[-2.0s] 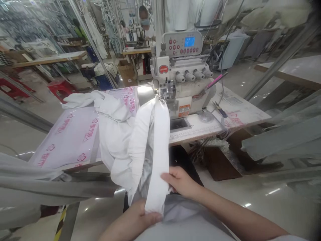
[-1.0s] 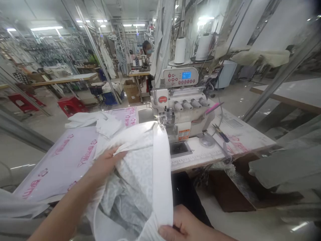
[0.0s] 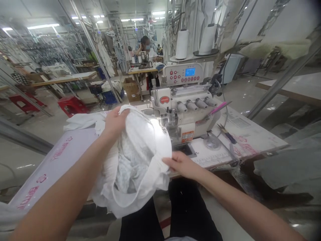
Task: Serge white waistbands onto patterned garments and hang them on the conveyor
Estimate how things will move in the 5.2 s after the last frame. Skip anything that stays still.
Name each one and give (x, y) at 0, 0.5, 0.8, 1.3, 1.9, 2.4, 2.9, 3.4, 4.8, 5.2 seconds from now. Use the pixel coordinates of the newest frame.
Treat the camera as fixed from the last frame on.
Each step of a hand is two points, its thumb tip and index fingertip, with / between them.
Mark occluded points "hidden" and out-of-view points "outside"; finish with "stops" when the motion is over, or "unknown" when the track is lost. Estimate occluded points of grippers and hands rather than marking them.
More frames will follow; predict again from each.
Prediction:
white patterned garment with waistband: (130, 154) (133, 159) (133, 178) (133, 178) (135, 180) (130, 155) (129, 146) (134, 178) (135, 151) (134, 153)
right hand: (162, 160)/(171, 168) (163, 156)/(171, 163) outside outside outside (165, 175)/(173, 186) (163, 149)/(173, 157) outside (164, 160)/(167, 171) (164, 148)/(171, 158)

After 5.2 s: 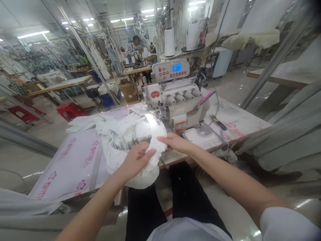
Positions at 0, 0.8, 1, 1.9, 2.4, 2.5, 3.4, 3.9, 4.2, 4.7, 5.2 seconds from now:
white patterned garment with waistband: (130, 143) (134, 156) (134, 162) (132, 164) (135, 157) (135, 156) (133, 138) (130, 142) (136, 158) (136, 160) (133, 151)
left hand: (155, 153)/(153, 159) (155, 217)/(158, 228) (151, 226)/(151, 239) (161, 214)/(166, 231) (137, 149)/(136, 146) (131, 148)/(133, 147) (129, 110)/(127, 108) (157, 164)/(156, 172) (168, 227)/(173, 225) (166, 226)/(170, 226) (139, 153)/(132, 145)
right hand: (156, 137)/(164, 145) (158, 197)/(162, 206) (154, 205)/(161, 216) (156, 206)/(164, 218) (160, 216)/(172, 219) (159, 217)/(173, 218) (157, 154)/(168, 163) (158, 145)/(164, 152) (160, 201)/(165, 208) (163, 195)/(170, 203) (160, 193)/(165, 203)

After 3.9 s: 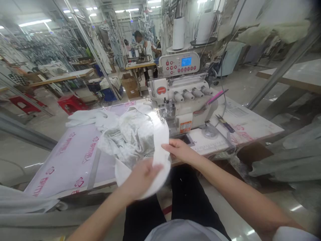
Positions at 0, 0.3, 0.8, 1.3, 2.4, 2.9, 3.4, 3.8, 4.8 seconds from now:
white patterned garment with waistband: (133, 141) (138, 158) (138, 160) (135, 151) (132, 137) (128, 133) (129, 150) (125, 139) (125, 167)
left hand: (161, 167)/(160, 174) (171, 236)/(176, 232) (168, 233)/(171, 232) (141, 152)/(135, 143) (141, 144)/(141, 138) unknown
right hand: (163, 146)/(169, 153) (163, 208)/(168, 215) (167, 201)/(174, 209) (165, 200)/(169, 211) (159, 146)/(169, 157) (167, 113)/(167, 125) (159, 150)/(165, 161) (156, 137)/(166, 146) (175, 239)/(166, 233)

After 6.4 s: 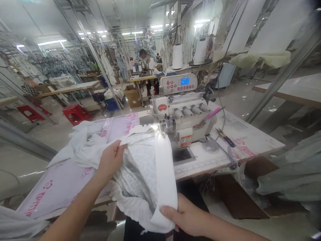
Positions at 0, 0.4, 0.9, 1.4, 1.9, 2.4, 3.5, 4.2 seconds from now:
white patterned garment with waistband: (133, 164) (132, 157) (132, 157) (134, 173) (130, 178) (128, 157) (120, 147) (107, 148)
left hand: (124, 145)/(122, 151) (125, 129)/(120, 136) (167, 215)/(160, 227) (159, 198)/(161, 193) (130, 163)/(123, 173) (130, 132)/(125, 140) (152, 151)/(160, 141) (143, 152)/(146, 139)
right hand: (162, 210)/(167, 221) (161, 178)/(167, 189) (160, 162)/(161, 168) outside outside (166, 183)/(171, 196) (180, 150)/(179, 156) (205, 144)/(202, 140)

